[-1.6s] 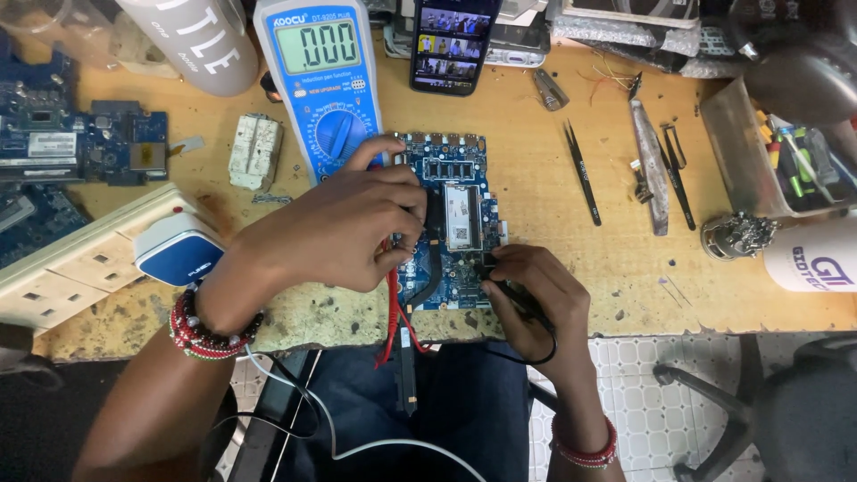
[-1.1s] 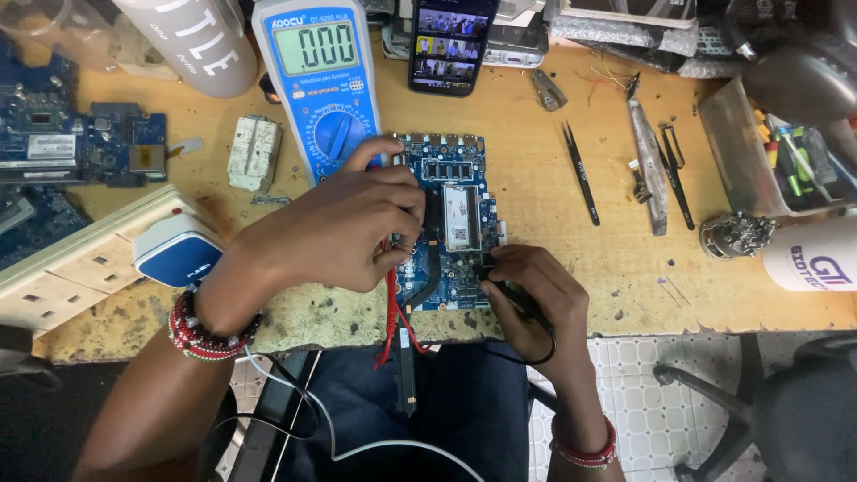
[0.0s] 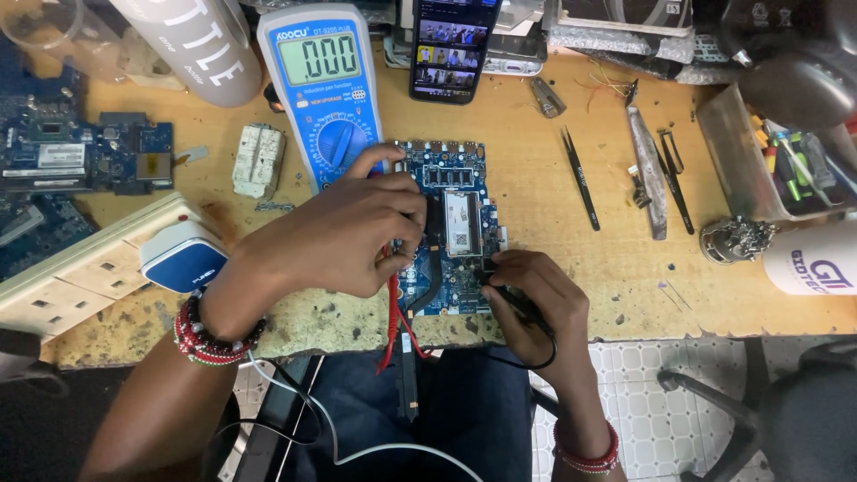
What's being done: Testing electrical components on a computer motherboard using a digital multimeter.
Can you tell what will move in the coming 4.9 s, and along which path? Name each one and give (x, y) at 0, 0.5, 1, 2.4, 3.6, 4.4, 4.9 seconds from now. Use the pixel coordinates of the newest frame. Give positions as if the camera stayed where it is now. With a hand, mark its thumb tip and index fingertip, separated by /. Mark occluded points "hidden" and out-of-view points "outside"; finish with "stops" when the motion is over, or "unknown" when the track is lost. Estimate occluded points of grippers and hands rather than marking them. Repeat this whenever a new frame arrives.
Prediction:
black multimeter probe: (518, 301) (518, 301) (518, 301) (519, 302) (519, 301) (521, 300) (550, 270)
right hand: (482, 290)/(489, 285) (482, 290)/(489, 285) (483, 289)/(489, 284) (482, 291)/(489, 285) (483, 290)/(489, 284) (485, 289)/(492, 283) (547, 263)/(543, 251)

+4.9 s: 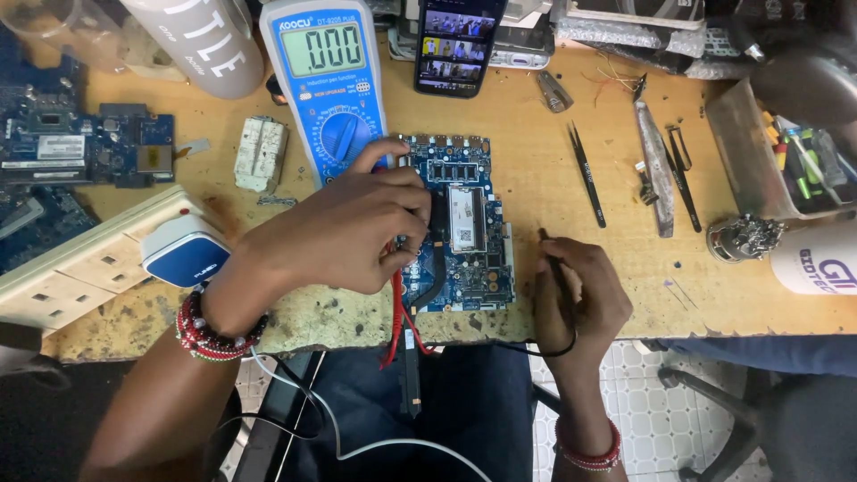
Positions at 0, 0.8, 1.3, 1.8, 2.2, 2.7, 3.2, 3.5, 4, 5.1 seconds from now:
black multimeter probe: (556, 266) (550, 275) (565, 280) (547, 267) (541, 262) (537, 266) (536, 275) (538, 274) (539, 276) (600, 246)
right hand: (553, 260)/(549, 248) (522, 269)/(526, 271) (537, 265)/(541, 269) (536, 262)/(536, 255) (533, 261)/(531, 246) (519, 265)/(519, 249) (515, 270)/(517, 249) (516, 274)/(518, 248) (518, 275)/(520, 248) (584, 281)/(604, 235)

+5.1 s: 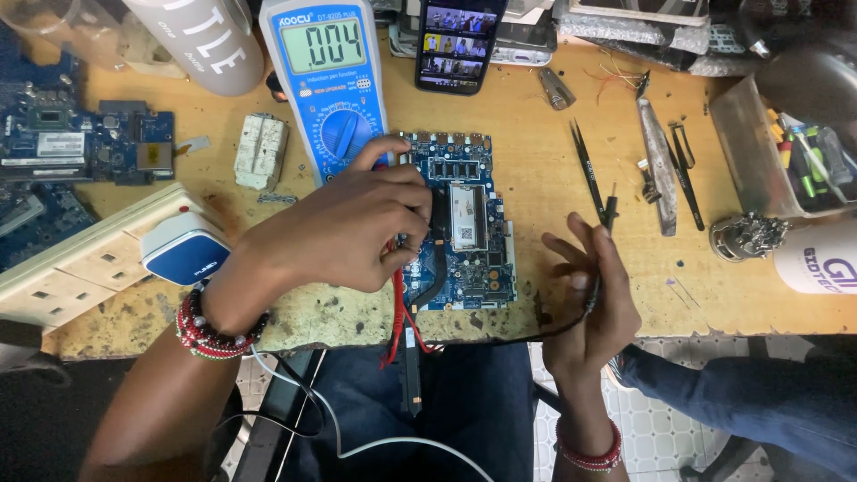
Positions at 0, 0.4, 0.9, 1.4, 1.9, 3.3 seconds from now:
black multimeter probe: (603, 244) (586, 254) (602, 238) (566, 262) (555, 248) (546, 239)
right hand: (587, 279)/(607, 232) (600, 281)/(604, 248) (574, 266)/(583, 242) (567, 274)/(570, 254) (563, 267)/(569, 250) (541, 274)/(544, 254)

